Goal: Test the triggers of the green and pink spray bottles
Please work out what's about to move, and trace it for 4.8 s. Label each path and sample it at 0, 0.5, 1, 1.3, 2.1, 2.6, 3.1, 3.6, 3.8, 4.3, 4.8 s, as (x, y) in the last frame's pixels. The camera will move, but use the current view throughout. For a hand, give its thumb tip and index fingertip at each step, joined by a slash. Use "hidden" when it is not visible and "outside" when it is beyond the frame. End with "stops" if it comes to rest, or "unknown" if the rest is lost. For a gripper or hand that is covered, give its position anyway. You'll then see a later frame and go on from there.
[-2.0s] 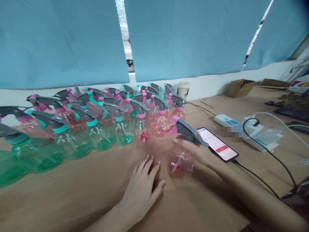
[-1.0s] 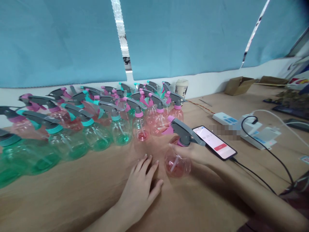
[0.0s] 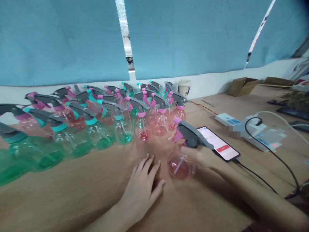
right hand: (184, 150)/(184, 148) (177, 146)/(174, 143) (175, 146)/(174, 144) (175, 145)/(174, 143) (174, 142)/(175, 141) (177, 145)/(174, 144) (182, 147)/(186, 151) (177, 147)/(171, 140) (177, 148)/(171, 135) (173, 145)/(172, 143) (172, 144)/(173, 144)

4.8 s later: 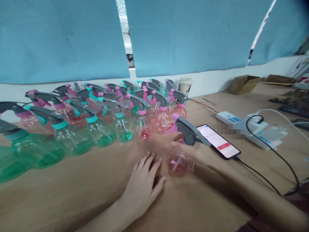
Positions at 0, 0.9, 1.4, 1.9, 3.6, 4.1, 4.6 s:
right hand: (173, 142)/(174, 141) (182, 146)/(177, 144) (182, 147)/(179, 145) (177, 145)/(176, 141) (179, 145)/(175, 140) (173, 143)/(172, 139) (173, 149)/(172, 136)

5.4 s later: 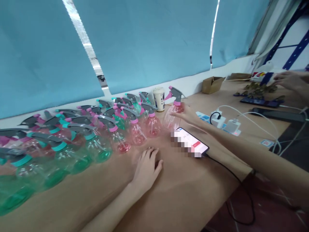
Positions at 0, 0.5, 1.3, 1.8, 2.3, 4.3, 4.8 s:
pink spray bottle: (175, 115) (167, 118) (163, 120) hidden hidden (167, 117) (167, 119)
left hand: (160, 161)/(159, 151) (161, 162)/(160, 152) (120, 191)/(124, 178) (120, 187)/(123, 174) (120, 187)/(123, 174) (159, 126)/(153, 109) (160, 135)/(154, 116)
right hand: (171, 114)/(173, 108) (165, 120)/(166, 112) (170, 114)/(180, 109) unknown

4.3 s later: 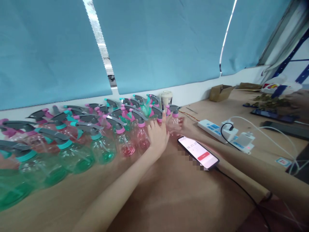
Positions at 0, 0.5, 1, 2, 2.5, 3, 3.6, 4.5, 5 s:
pink spray bottle: (175, 122) (175, 124) (172, 129) stops
green spray bottle: hidden hidden hidden outside outside hidden outside (84, 225) (99, 205)
left hand: (167, 131)/(162, 113) (167, 141)/(164, 120) (112, 218)/(122, 192) outside unknown
right hand: (173, 132)/(178, 119) (174, 135)/(176, 123) (165, 149)/(169, 136) outside outside outside (126, 189)/(122, 171) (129, 177)/(127, 175) (126, 172)/(114, 157)

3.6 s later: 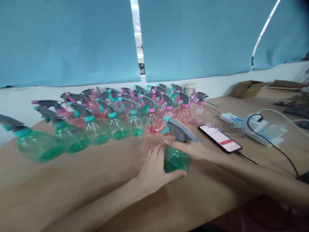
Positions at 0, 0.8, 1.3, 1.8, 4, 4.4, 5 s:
green spray bottle: (177, 155) (167, 138) (163, 138) hidden (163, 137) stops
left hand: (185, 173)/(171, 145) (154, 157)/(153, 146) (152, 154)/(151, 145) stops
right hand: (167, 141)/(162, 130) (165, 136)/(166, 133) (161, 135)/(152, 123) unknown

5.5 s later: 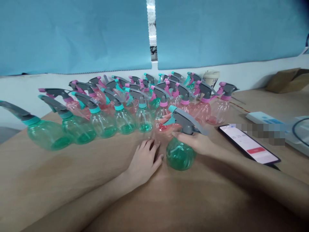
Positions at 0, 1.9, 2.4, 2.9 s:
right hand: (174, 135)/(169, 134) (177, 134)/(165, 126) unknown

